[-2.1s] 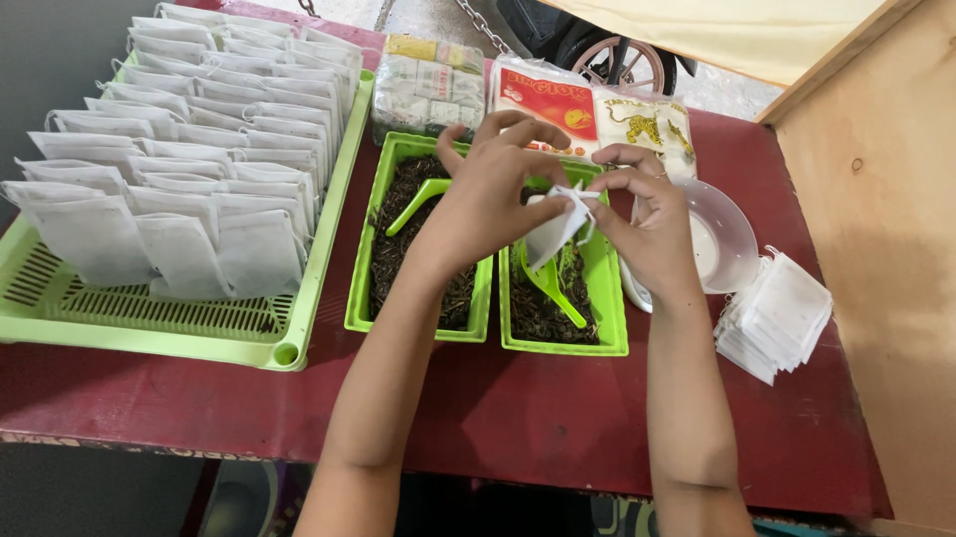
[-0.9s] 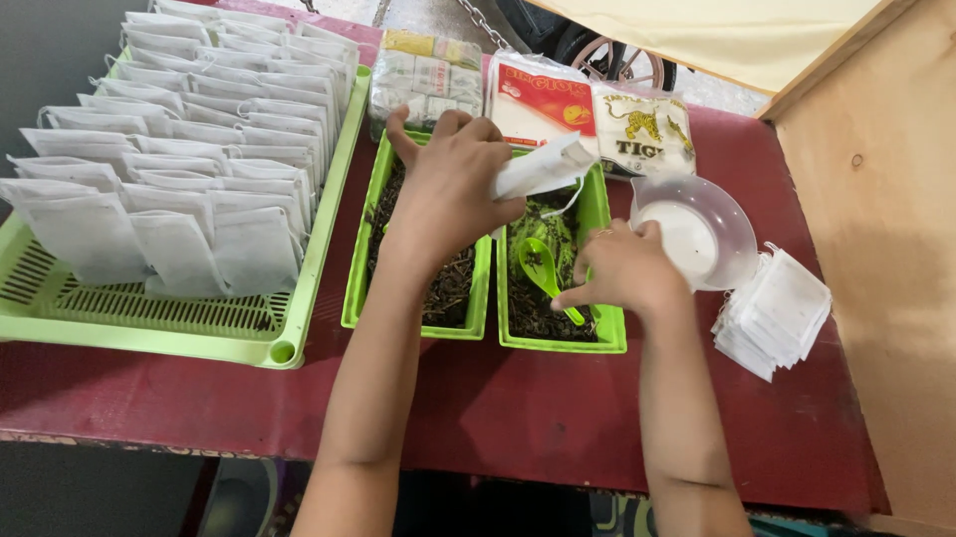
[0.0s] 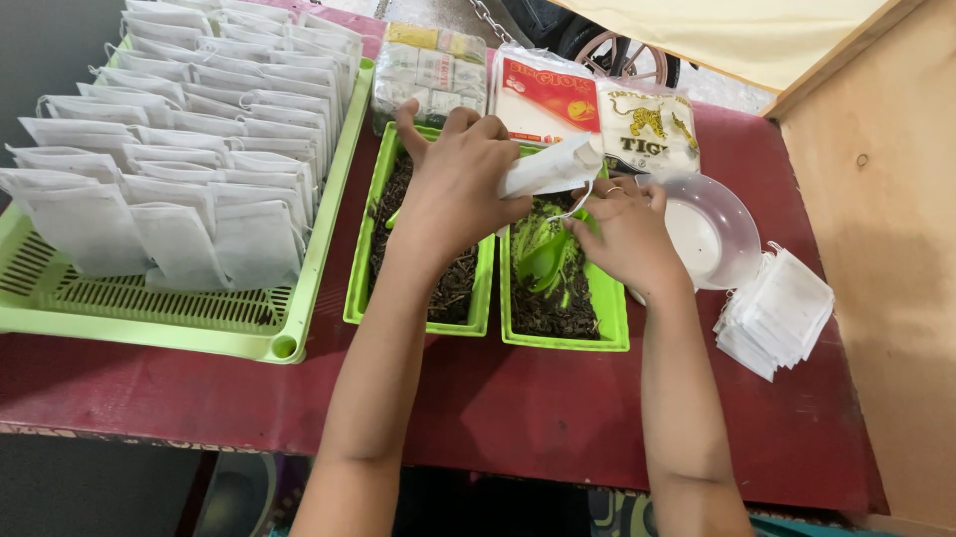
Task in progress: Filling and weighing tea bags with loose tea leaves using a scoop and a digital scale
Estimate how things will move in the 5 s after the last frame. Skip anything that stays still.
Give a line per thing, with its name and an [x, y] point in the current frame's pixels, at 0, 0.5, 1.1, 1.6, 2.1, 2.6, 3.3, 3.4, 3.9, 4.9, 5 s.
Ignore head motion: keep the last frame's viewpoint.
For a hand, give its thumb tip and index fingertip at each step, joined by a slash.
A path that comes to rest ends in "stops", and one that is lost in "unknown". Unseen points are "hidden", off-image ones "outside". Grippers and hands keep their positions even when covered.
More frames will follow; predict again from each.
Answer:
white drawstring tea bag: [547, 169] [543, 171] [520, 208] [536, 198] [530, 188] [557, 185] [574, 208] [583, 190] [594, 148] [562, 175] [559, 175]
green plastic scoop: [556, 249] [582, 237] [636, 181] [626, 159] [566, 244] [567, 281] stops
left hand: [524, 197]/[510, 176] [518, 204]/[507, 180] [485, 230]/[473, 228] [532, 242]/[502, 233] [505, 216]/[497, 195] [530, 214]/[525, 195] [561, 258]/[539, 213] [566, 237]/[555, 203] [560, 217]/[546, 191] [532, 188]/[525, 176] [526, 181]/[527, 168]
right hand: [569, 226]/[574, 218] [610, 204]/[615, 202] [701, 155]/[698, 161] [688, 198]/[683, 170] [588, 218]/[596, 220] [549, 228]/[563, 202] [600, 207]/[597, 204] [619, 182]/[620, 180] [583, 199]/[584, 174] [572, 180]/[572, 159] [580, 179]/[582, 171]

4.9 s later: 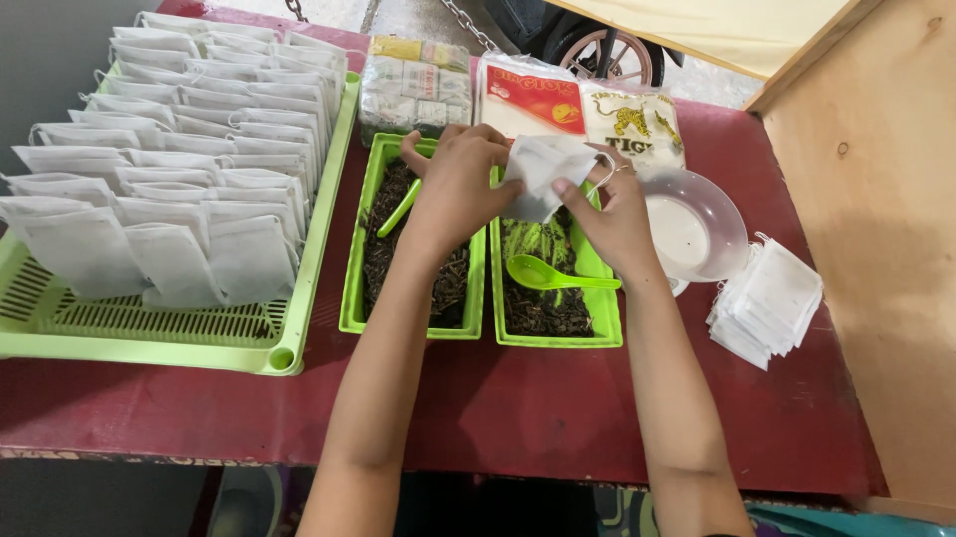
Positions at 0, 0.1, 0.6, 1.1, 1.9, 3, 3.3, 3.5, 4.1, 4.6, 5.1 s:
white drawstring tea bag: [547, 176] [543, 176] [546, 167] [646, 160] [702, 183] [701, 179] [705, 182] [707, 178] [636, 102] [425, 35] [317, 40]
left hand: [518, 189]/[510, 178] [512, 183]/[512, 170] [511, 163]/[507, 156] [605, 148]/[604, 155] [685, 166]/[679, 148] [690, 161]/[673, 148] [687, 165]/[681, 164] [687, 161]/[680, 160] [606, 78]/[600, 79] [389, 11]/[384, 14] [269, 18]/[268, 26]
right hand: [556, 180]/[555, 160] [564, 179]/[566, 171] [568, 170]/[570, 167] [678, 159]/[679, 163] [739, 195]/[739, 189] [738, 186]/[737, 179] [737, 184]/[740, 185] [739, 181]/[746, 190] [674, 101]/[680, 111] [453, 32]/[466, 48] [340, 42]/[347, 43]

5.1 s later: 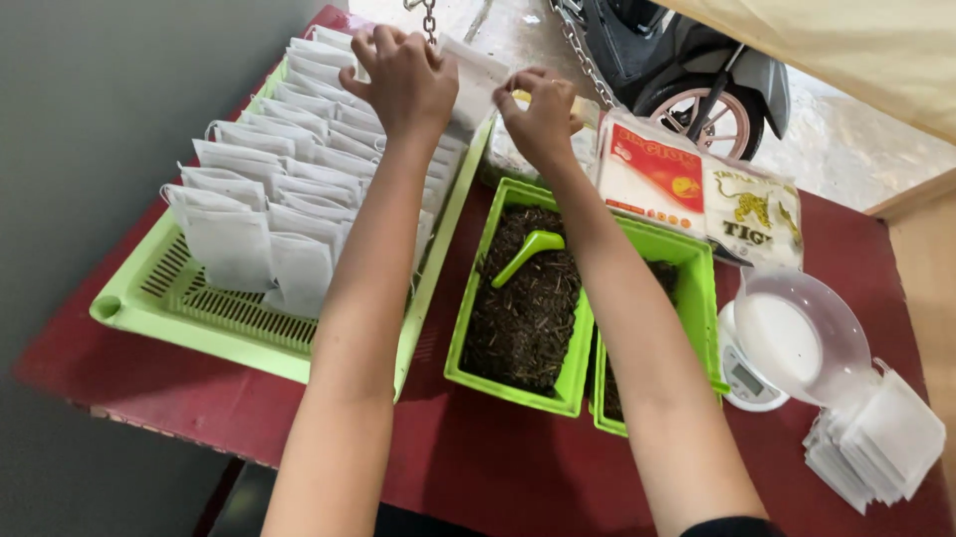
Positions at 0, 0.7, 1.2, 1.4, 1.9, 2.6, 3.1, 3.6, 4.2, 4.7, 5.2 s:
white drawstring tea bag: [472, 87] [451, 90] [457, 102] [454, 96] [453, 108] stops
white drawstring tea bag: hidden hidden hidden hidden hidden hidden hidden [906, 446] [888, 435] [940, 383] [800, 255]
left hand: [437, 62]/[434, 69] [412, 97]/[408, 78] [424, 121]/[419, 95] [410, 124]/[420, 96] [412, 130]/[433, 96] [547, 151]/[550, 126] [761, 253]/[761, 237] [884, 341]/[892, 353] [896, 397]/[896, 382] [950, 336]/[915, 342] [794, 210]/[777, 213]
right hand: [494, 93]/[499, 93] [457, 116]/[468, 118] [458, 134]/[467, 132] [458, 120]/[471, 120] [454, 143]/[458, 115] [586, 150]/[581, 147] [798, 247]/[790, 240] [939, 393]/[921, 392] [908, 398]/[908, 399] outside [816, 231]/[803, 222]

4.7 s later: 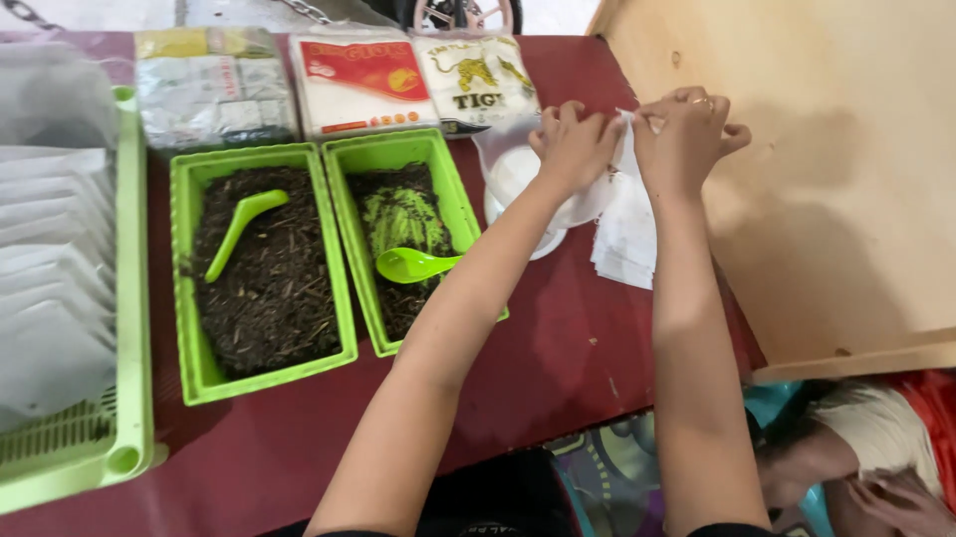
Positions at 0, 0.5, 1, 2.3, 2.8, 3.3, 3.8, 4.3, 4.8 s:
white drawstring tea bag: [626, 161] [425, 103] [298, 119] [330, 214] [307, 211] [310, 204] [295, 198] [288, 170] [292, 159]
left hand: [617, 116]/[610, 134] [417, 59]/[423, 69] [290, 91]/[288, 98] [325, 203]/[297, 181] [292, 197]/[276, 187] [313, 195]/[308, 177] [279, 177]/[274, 179] [284, 171]/[276, 171] [356, 239]/[307, 142]
right hand: [645, 120]/[636, 124] [421, 71]/[411, 68] [332, 104]/[318, 63] [323, 187]/[343, 183] [339, 178]/[303, 172] [322, 187]/[343, 175] [336, 167]/[354, 158] [320, 163]/[321, 105] [327, 174]/[321, 141]

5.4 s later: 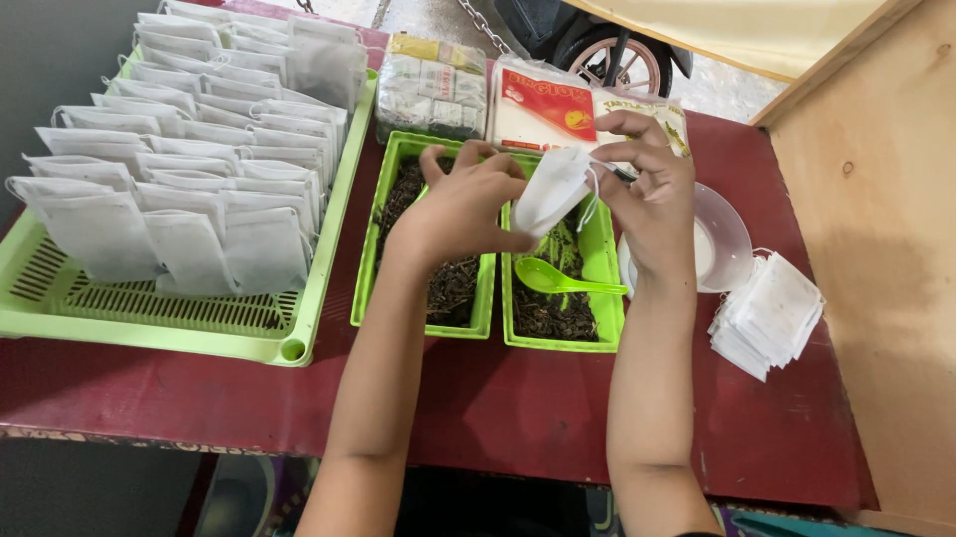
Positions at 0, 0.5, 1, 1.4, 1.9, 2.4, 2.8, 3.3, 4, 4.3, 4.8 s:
white drawstring tea bag: [551, 189] [548, 178] [522, 183] [521, 184] [523, 184] [527, 189] [528, 192] stops
green plastic scoop: [565, 280] [565, 280] [565, 280] [564, 278] [552, 241] [583, 191] [584, 184] [595, 192] [584, 205] [585, 212] [577, 199]
left hand: [530, 245]/[530, 210] [533, 225]/[541, 186] [482, 208]/[486, 180] [483, 210]/[482, 184] [487, 206]/[484, 185] [490, 210]/[489, 187] stops
right hand: [585, 169]/[591, 155] [585, 165]/[591, 148] [585, 285]/[586, 261] [584, 295]/[594, 284] [569, 236]/[570, 229] [591, 198]/[592, 194] [624, 207]/[599, 193] [611, 203]/[610, 203] [589, 213]/[591, 210] [599, 218]/[598, 216] [584, 200]/[587, 200]

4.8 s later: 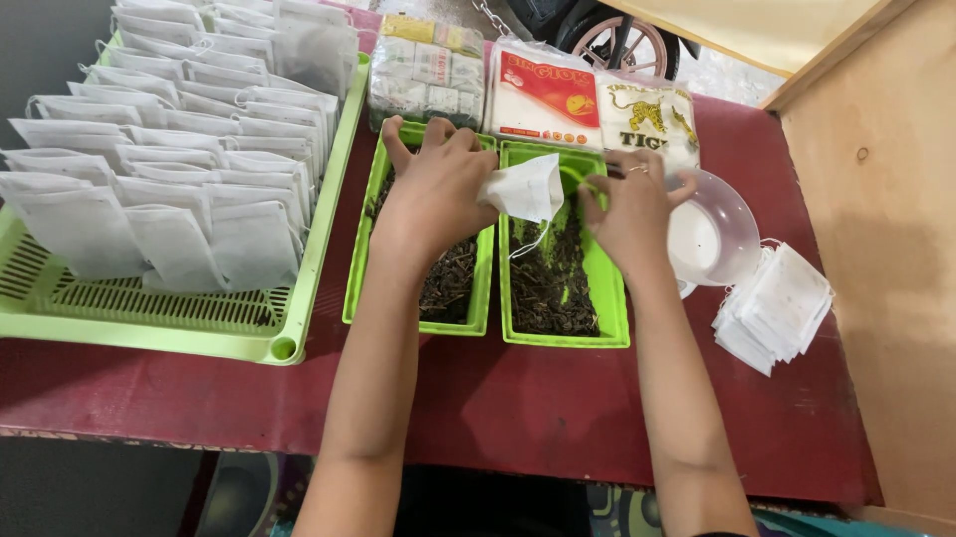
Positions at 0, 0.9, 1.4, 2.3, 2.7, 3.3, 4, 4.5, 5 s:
white drawstring tea bag: [524, 189] [523, 189] [521, 190] [523, 196] [522, 197] [512, 199] [516, 193] [516, 179] [504, 174]
green plastic scoop: [575, 191] [567, 190] [580, 186] [575, 252] [554, 250] [589, 231] [604, 172] [613, 148] [581, 188]
left hand: [485, 210]/[488, 176] [485, 210]/[488, 177] [482, 210]/[486, 180] [487, 209]/[486, 184] [487, 211]/[486, 184] [480, 214]/[471, 198] [497, 226]/[477, 206] [521, 220]/[505, 207] [496, 210]/[474, 190]
right hand: [585, 190]/[587, 191] [568, 195]/[573, 192] [593, 199]/[596, 190] [600, 244]/[594, 241] [567, 236]/[573, 240] [616, 214]/[615, 218] [643, 179]/[637, 167] [672, 187]/[665, 160] [603, 195]/[602, 189]

